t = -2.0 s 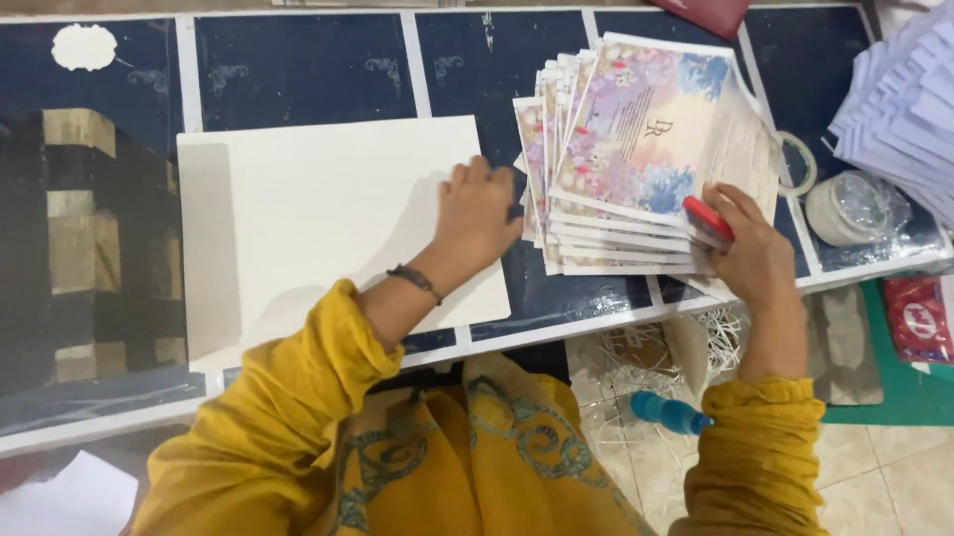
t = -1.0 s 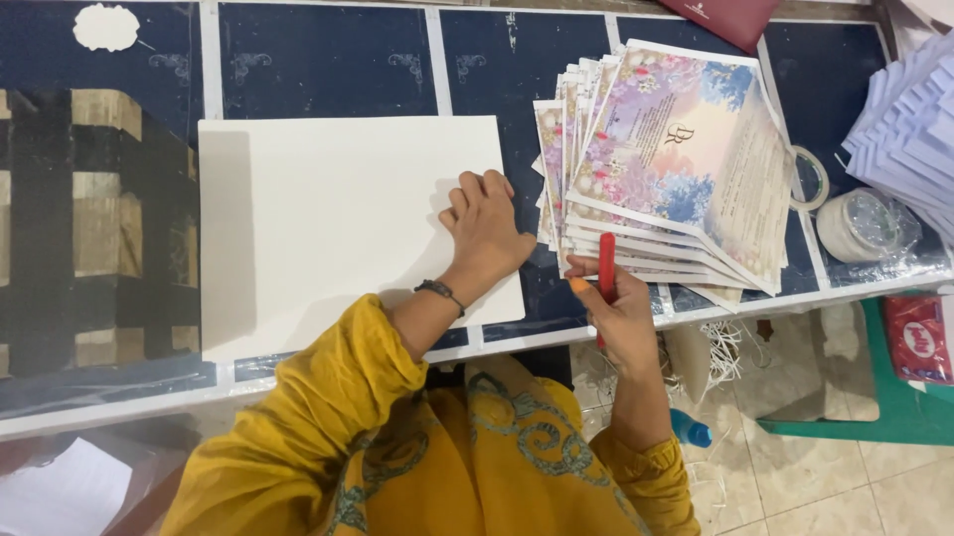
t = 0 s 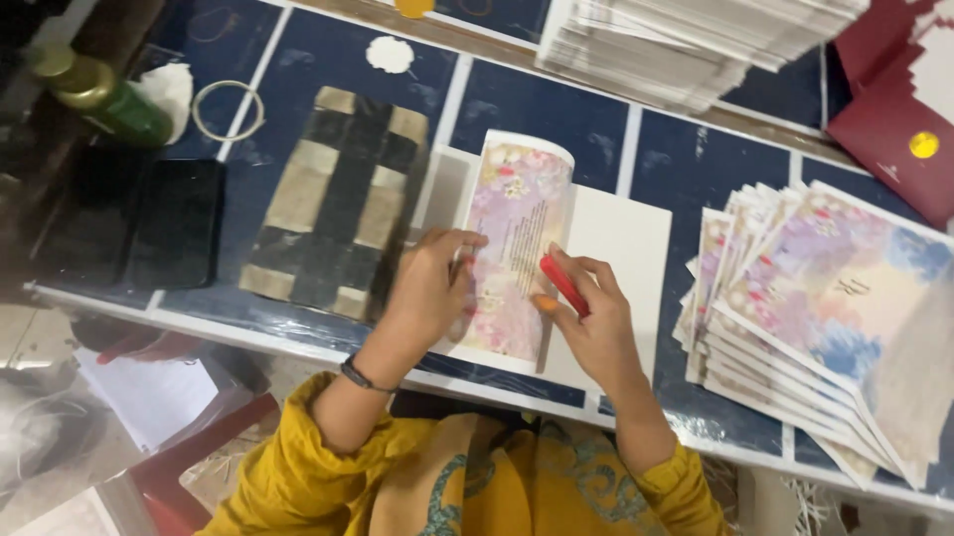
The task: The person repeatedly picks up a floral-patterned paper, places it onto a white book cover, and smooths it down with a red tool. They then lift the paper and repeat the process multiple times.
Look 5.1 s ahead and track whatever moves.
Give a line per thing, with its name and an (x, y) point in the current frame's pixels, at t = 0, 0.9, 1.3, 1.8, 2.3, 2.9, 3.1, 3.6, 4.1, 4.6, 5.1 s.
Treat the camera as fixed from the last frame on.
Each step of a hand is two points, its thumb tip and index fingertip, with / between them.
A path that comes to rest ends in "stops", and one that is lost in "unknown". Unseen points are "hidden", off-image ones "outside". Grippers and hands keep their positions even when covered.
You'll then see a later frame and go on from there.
red creasing tool: (565, 284) (525, 280) (567, 281) (534, 361) (572, 186) (526, 422) (599, 406) (782, 354) (880, 403) (950, 441) (564, 298)
floral sheet with white back: (510, 250) (476, 256) (483, 252) (474, 255) (473, 256) (475, 258) (478, 252) (712, 221) (822, 287) stops
floral sheet with white back: (614, 268) (614, 268) (614, 268) (614, 268) (614, 268) (614, 268) (614, 268) (614, 268) (614, 268) (556, 283) (522, 255)
left hand: (465, 268)/(486, 243) (522, 292)/(509, 227) (522, 307)/(521, 236) (507, 277)/(517, 232) (500, 274)/(505, 229) (511, 309)/(516, 247) (488, 378)/(528, 309) (768, 375)/(782, 383) (717, 322)/(715, 307) (657, 323)/(664, 290) (485, 265)/(506, 231)
right hand: (537, 298)/(554, 256) (527, 304)/(524, 252) (583, 304)/(569, 267) (555, 375)/(518, 341) (579, 208)/(565, 183) (547, 427)/(518, 404) (571, 421)/(579, 375) (720, 363)/(790, 342) (899, 425)/(895, 382) (880, 435)/(946, 407) (544, 307)/(562, 255)

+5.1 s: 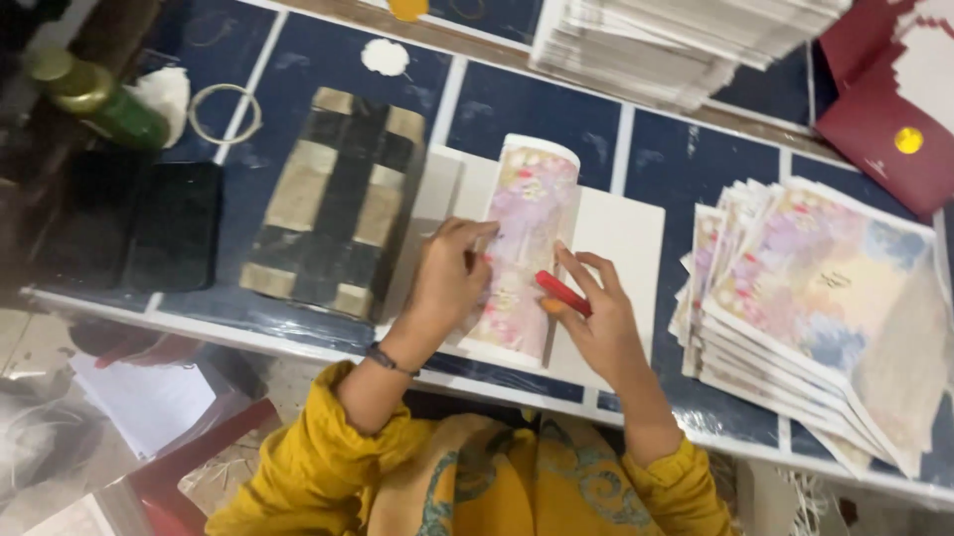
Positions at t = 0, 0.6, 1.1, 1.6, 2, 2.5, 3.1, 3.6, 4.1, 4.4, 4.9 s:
red creasing tool: (563, 293) (495, 269) (496, 268) (521, 273) (536, 338) (544, 199) (599, 367) (845, 344) (860, 398) (897, 406) (628, 374)
floral sheet with white back: (522, 250) (463, 243) (466, 248) (465, 251) (466, 251) (466, 249) (475, 254) (737, 262) (821, 285) stops
floral sheet with white back: (619, 268) (619, 268) (619, 268) (619, 268) (619, 268) (619, 268) (619, 268) (619, 268) (619, 268) (619, 268) (526, 275)
left hand: (485, 262)/(505, 229) (465, 258)/(484, 221) (470, 263)/(476, 212) (504, 269)/(497, 217) (506, 274)/(517, 229) (497, 274)/(507, 226) (490, 364)/(504, 323) (819, 393)/(814, 364) (716, 331)/(715, 342) (637, 412)/(670, 372) (580, 196)/(568, 187)
right hand: (543, 303)/(560, 252) (476, 293)/(487, 246) (478, 289)/(486, 243) (515, 285)/(519, 241) (531, 339)/(542, 343) (554, 226)/(545, 205) (575, 378)/(586, 336) (708, 347)/(769, 320) (866, 417)/(872, 366) (844, 426)/(884, 370) (601, 398)/(638, 386)

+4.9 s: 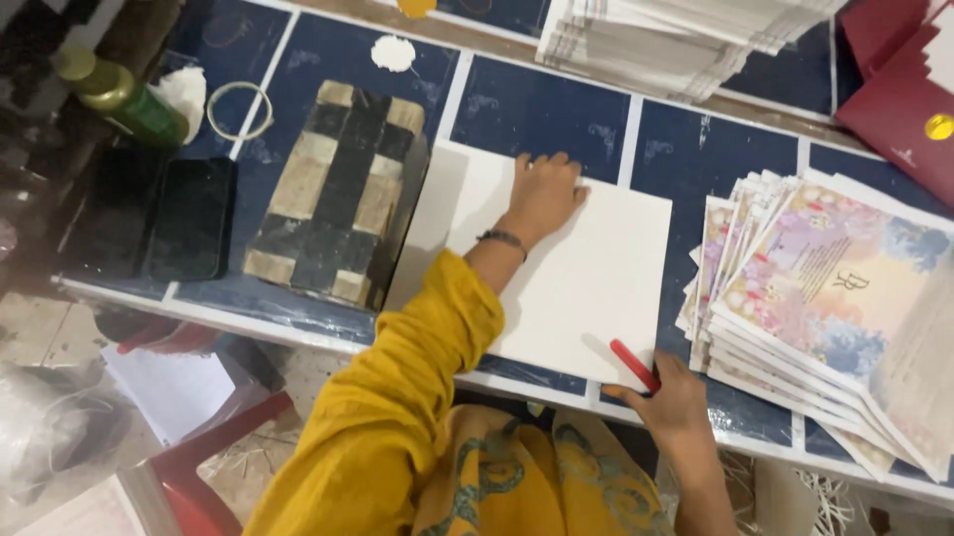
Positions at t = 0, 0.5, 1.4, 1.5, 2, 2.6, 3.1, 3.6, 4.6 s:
red creasing tool: (635, 366) (675, 354) (673, 233) (681, 239) (718, 364) (753, 394) (649, 297) (502, 259) (551, 312)
floral sheet with white back: (529, 265) (529, 268) (528, 259) (529, 254) (535, 262) (535, 262) (561, 253) (476, 248) (473, 244)
left hand: (586, 186)/(575, 178) (554, 204)/(545, 151) (264, 152)/(282, 117) (321, 173)/(333, 139) (622, 287)/(634, 283) (657, 331)/(660, 306) (530, 277)/(566, 243) (463, 281)/(463, 220) (506, 257)/(519, 215)
right hand: (607, 390)/(646, 379) (638, 375)/(659, 349) (650, 245)/(670, 248) (663, 253)/(674, 257) (686, 351)/(678, 336) (726, 383)/(716, 363) (617, 304)/(626, 279) (483, 275)/(511, 231) (538, 308)/(550, 320)

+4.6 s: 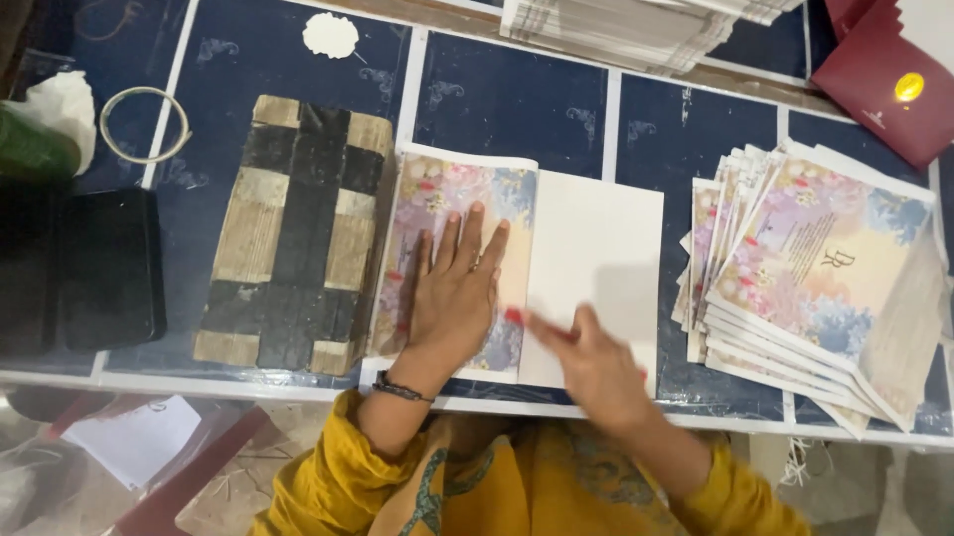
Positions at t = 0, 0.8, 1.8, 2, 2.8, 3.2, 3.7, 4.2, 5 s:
red creasing tool: (549, 331) (561, 363) (662, 384) outside (919, 379) (671, 316) (488, 283) (536, 280) (518, 304)
floral sheet with white back: (455, 264) (456, 263) (639, 236) (928, 250) (813, 261) stops
floral sheet with white back: (593, 275) (593, 275) (593, 275) (593, 275) (593, 275) (571, 287) (455, 269) stops
left hand: (494, 275)/(504, 227) (490, 282)/(499, 231) (687, 368)/(677, 361) (919, 441)/outside (655, 321)/(644, 292) (559, 299)/(584, 268) (451, 302)/(444, 249) (504, 288)/(498, 238) (490, 292)/(495, 246)
right hand: (535, 328)/(548, 338) (581, 384)/(543, 352) (594, 378)/(696, 316) outside (864, 396)/(932, 339) (634, 326)/(653, 294) (461, 293)/(477, 247) (546, 309)/(526, 265) (542, 320)/(507, 292)

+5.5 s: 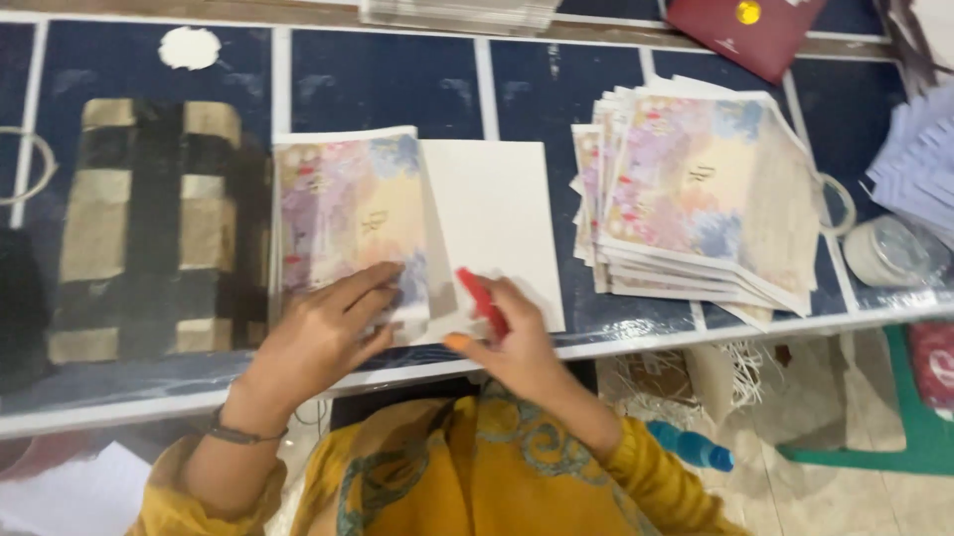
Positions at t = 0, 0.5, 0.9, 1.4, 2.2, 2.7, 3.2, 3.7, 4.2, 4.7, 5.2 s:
red creasing tool: (483, 302) (878, 270) (764, 257) (714, 270) (377, 257) (411, 235) (481, 218) (450, 314) (411, 189) (496, 321) (510, 274)
floral sheet with white back: (350, 235) (773, 121) (707, 159) stops
floral sheet with white back: (495, 231) (495, 231) (495, 231) (405, 243) (345, 237) (345, 242) (355, 235) (345, 243) (347, 238) (344, 244) (431, 168)
left hand: (398, 327)/(398, 301) (789, 282)/(804, 283) (564, 243)/(545, 227) (536, 243)/(527, 215) (345, 277)/(323, 206) (398, 265)/(355, 198) (411, 283)/(370, 198) (389, 253)/(380, 203) (380, 254)/(380, 209) (388, 356)/(395, 302) (501, 249)/(495, 236)
right hand: (446, 349)/(467, 281) (889, 259)/(870, 209) (776, 285)/(756, 226) (682, 279)/(720, 229) (361, 276)/(356, 217) (408, 259)/(396, 208) (495, 234)/(478, 204) (458, 316)/(414, 299) (435, 212)/(399, 188) (465, 348)/(472, 294) (456, 296)/(502, 231)

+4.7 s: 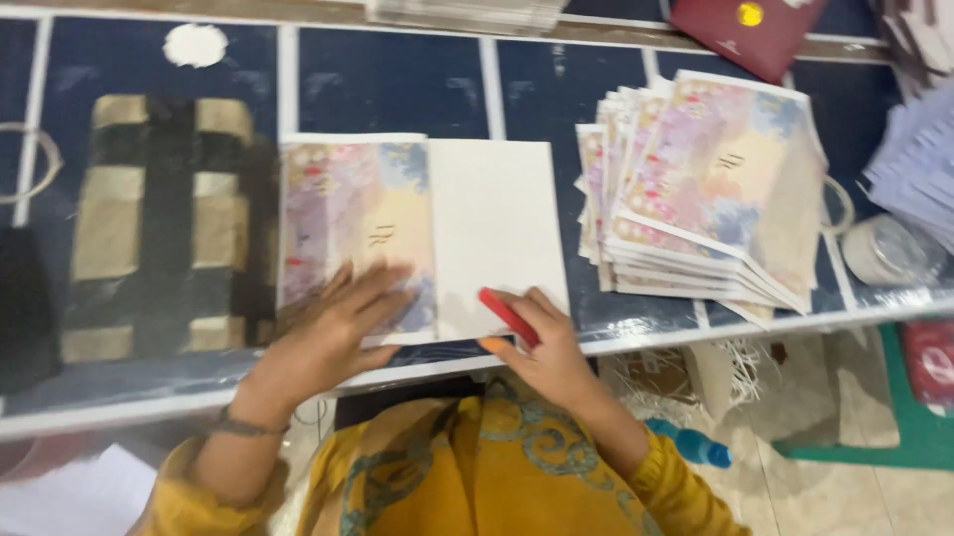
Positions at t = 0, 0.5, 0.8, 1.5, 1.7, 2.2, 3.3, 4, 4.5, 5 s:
red creasing tool: (508, 317) (523, 271) (849, 229) (804, 259) (809, 268) (594, 238) (426, 224) (416, 158) (519, 311) (830, 267)
floral sheet with white back: (358, 238) (449, 163) (699, 112) (707, 157) (707, 157) (707, 157) (707, 157) (707, 157) (707, 157) hidden
floral sheet with white back: (496, 231) (496, 231) (496, 231) (496, 231) (496, 231) (408, 238) (361, 234) (354, 230) (359, 232) (712, 111)
left hand: (399, 351)/(408, 296) (521, 245)/(515, 233) (763, 248)/(779, 242) (558, 245)/(549, 220) (562, 252)/(550, 218) (504, 232)/(515, 187) (418, 261)/(385, 199) (391, 249)/(386, 204) (400, 340)/(408, 282) (747, 291)/(795, 281)
right hand: (477, 343)/(484, 290) (471, 292)/(516, 228) (787, 221)/(811, 197) (779, 278)/(803, 220) (775, 270)/(810, 219) (562, 247)/(571, 213) (428, 254)/(412, 204) (413, 176)/(423, 166) (482, 347)/(493, 286) (779, 250)/(808, 245)

